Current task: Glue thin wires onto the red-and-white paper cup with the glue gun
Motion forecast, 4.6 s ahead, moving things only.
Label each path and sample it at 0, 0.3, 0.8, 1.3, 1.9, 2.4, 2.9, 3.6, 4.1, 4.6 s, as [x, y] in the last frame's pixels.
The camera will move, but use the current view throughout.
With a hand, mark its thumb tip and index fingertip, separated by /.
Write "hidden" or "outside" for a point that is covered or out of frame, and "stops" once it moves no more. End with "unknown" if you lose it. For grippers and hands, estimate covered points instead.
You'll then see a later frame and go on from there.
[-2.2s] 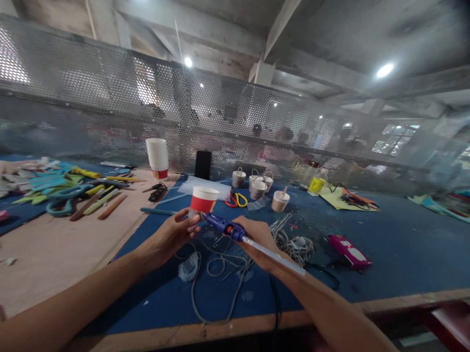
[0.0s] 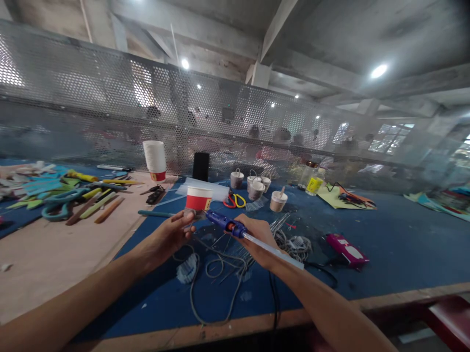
blue hot glue gun: [231, 226] [231, 226] [232, 224] [232, 225] [249, 201] [243, 216] [249, 221] stops
right hand: [231, 230]/[234, 232] [230, 229]/[234, 231] [232, 230]/[234, 230] [229, 232]/[232, 230] [246, 207]/[248, 212] [243, 218]/[252, 226] [199, 239]/[206, 224] [220, 217]/[218, 223] [221, 217]/[221, 225] [222, 216]/[222, 225]

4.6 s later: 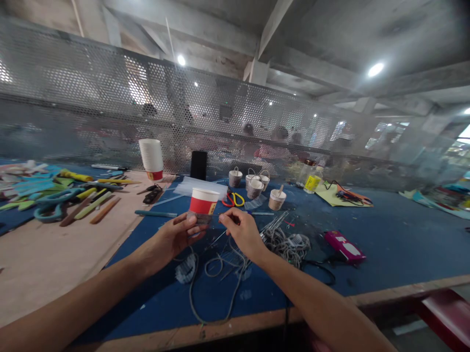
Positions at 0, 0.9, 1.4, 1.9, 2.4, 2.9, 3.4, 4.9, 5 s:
red-and-white paper cup: [203, 206] [207, 209] [206, 206] [207, 206] [201, 206] [195, 202] [194, 203] [199, 204] [199, 204]
blue hot glue gun: [248, 220] [248, 220] [248, 220] [248, 220] [248, 220] [248, 220] [242, 217] [231, 226] [231, 226]
left hand: [200, 220]/[203, 212] [201, 222]/[210, 215] [198, 218]/[209, 214] [200, 219]/[203, 215] [201, 218]/[200, 210] [196, 217]/[194, 214] [195, 218]/[192, 213] [197, 219]/[198, 213] [198, 220]/[196, 213]
right hand: [221, 216]/[221, 224] [219, 219]/[220, 226] [219, 215]/[218, 226] [211, 224]/[218, 218] [209, 225]/[215, 222] [202, 240]/[206, 241] [243, 220]/[251, 223] [230, 234]/[229, 229] [230, 234]/[229, 228]

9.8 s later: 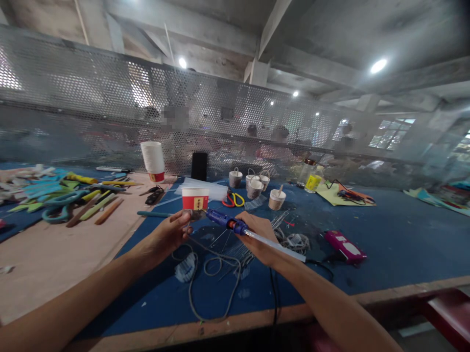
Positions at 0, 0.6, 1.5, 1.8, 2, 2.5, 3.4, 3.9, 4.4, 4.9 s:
blue hot glue gun: [231, 223] [231, 222] [232, 221] [237, 212] [246, 199] [243, 209] [247, 222] stops
right hand: [236, 231]/[235, 226] [236, 230]/[235, 225] [237, 229]/[236, 225] [231, 225]/[236, 223] [240, 210]/[243, 210] [242, 216]/[251, 220] [189, 241]/[195, 233] [216, 216]/[214, 224] [218, 216]/[217, 223] [218, 215]/[220, 223]

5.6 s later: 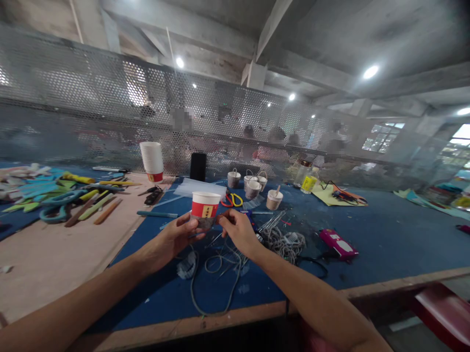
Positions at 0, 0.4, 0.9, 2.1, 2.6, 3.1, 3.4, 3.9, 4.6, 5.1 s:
red-and-white paper cup: [205, 209] [205, 210] [205, 207] [193, 202] [190, 202] [192, 203] [193, 203] [195, 203] [197, 204] [198, 205]
blue hot glue gun: [250, 219] [250, 219] [250, 219] [238, 214] [246, 212] [251, 196] [247, 197] [236, 216] [234, 221] [236, 221]
left hand: [200, 220]/[208, 213] [200, 221]/[208, 215] [200, 217]/[206, 213] [193, 214]/[195, 209] [193, 215]/[193, 209] [192, 215]/[197, 208] [193, 216]/[192, 210] [195, 217]/[194, 211] [197, 220]/[197, 214] [198, 219]/[198, 214]
right hand: [218, 217]/[220, 224] [217, 218]/[220, 225] [217, 214]/[218, 222] [237, 212]/[242, 214] [246, 216]/[253, 221] [247, 203]/[249, 201] [241, 209]/[240, 210] [230, 225]/[232, 224] [235, 230]/[229, 223] [232, 228]/[233, 226]

